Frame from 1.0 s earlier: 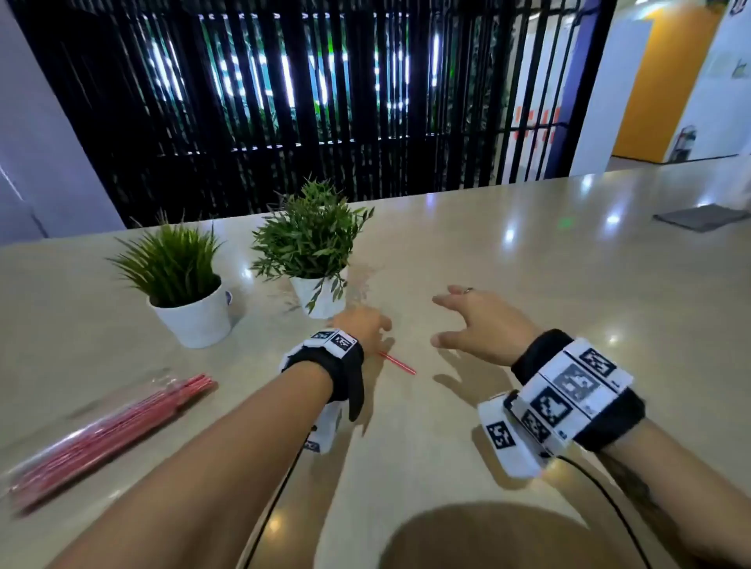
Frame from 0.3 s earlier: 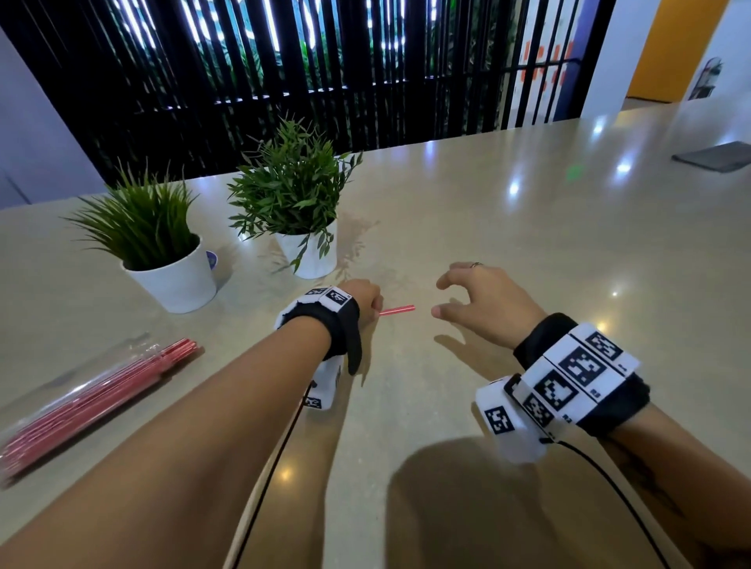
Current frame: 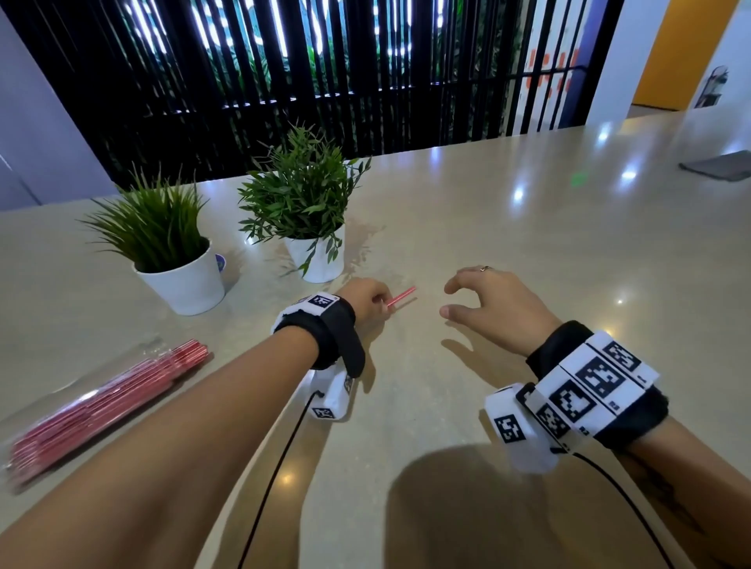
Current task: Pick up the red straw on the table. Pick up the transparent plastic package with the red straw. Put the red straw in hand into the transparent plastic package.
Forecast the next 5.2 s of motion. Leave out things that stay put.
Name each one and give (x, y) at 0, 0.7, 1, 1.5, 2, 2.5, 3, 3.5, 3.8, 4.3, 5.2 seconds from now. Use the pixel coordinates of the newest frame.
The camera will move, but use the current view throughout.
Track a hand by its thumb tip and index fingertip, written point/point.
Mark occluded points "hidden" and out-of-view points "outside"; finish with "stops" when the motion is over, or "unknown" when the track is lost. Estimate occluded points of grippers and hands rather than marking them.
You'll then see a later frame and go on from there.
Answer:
red straw: (394, 300) (121, 275) (27, 325) outside outside outside outside (13, 348) outside (122, 140) hidden
clear plastic container of red straws: (100, 407) (100, 407) (100, 407) (49, 418) outside outside outside (43, 320) (116, 303) (148, 296) (212, 278)
left hand: (382, 306)/(387, 303) (138, 261)/(142, 263) (39, 306)/(50, 299) outside outside outside outside/(1, 363) (33, 330)/(34, 324) outside (150, 134)/(130, 130) (213, 126)/(206, 111)
right hand: (439, 304)/(441, 288) (227, 310)/(236, 312) (134, 369)/(163, 331) (107, 357)/(157, 358) (86, 339)/(108, 333) (51, 324)/(76, 315) (25, 332)/(82, 247) (78, 283)/(132, 236) (152, 269)/(166, 215) (179, 267)/(195, 211) (220, 247)/(250, 189)

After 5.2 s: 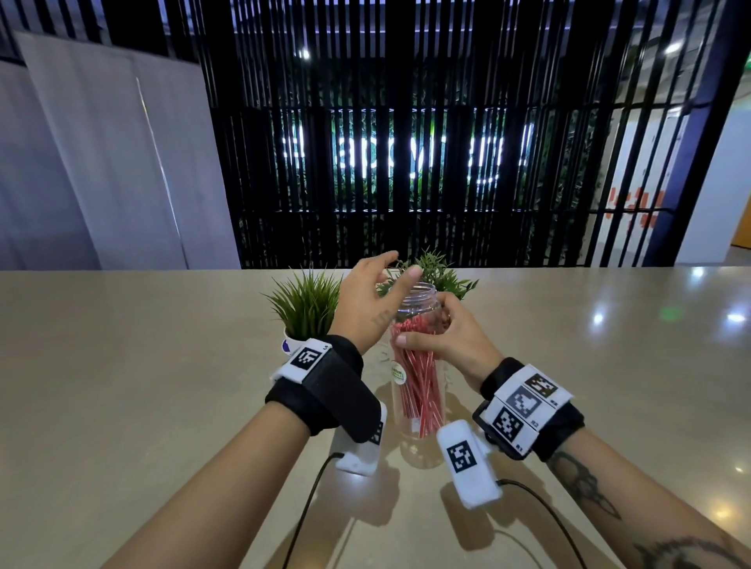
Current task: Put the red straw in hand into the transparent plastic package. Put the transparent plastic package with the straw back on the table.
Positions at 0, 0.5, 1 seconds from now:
clear plastic container of red straws: (418, 364) (412, 338) (385, 353)
left hand: (416, 267)/(402, 253) (450, 363)/(402, 291) (400, 372)/(375, 323)
right hand: (395, 339)/(414, 302) (382, 300)/(406, 289) (381, 365)/(393, 330)

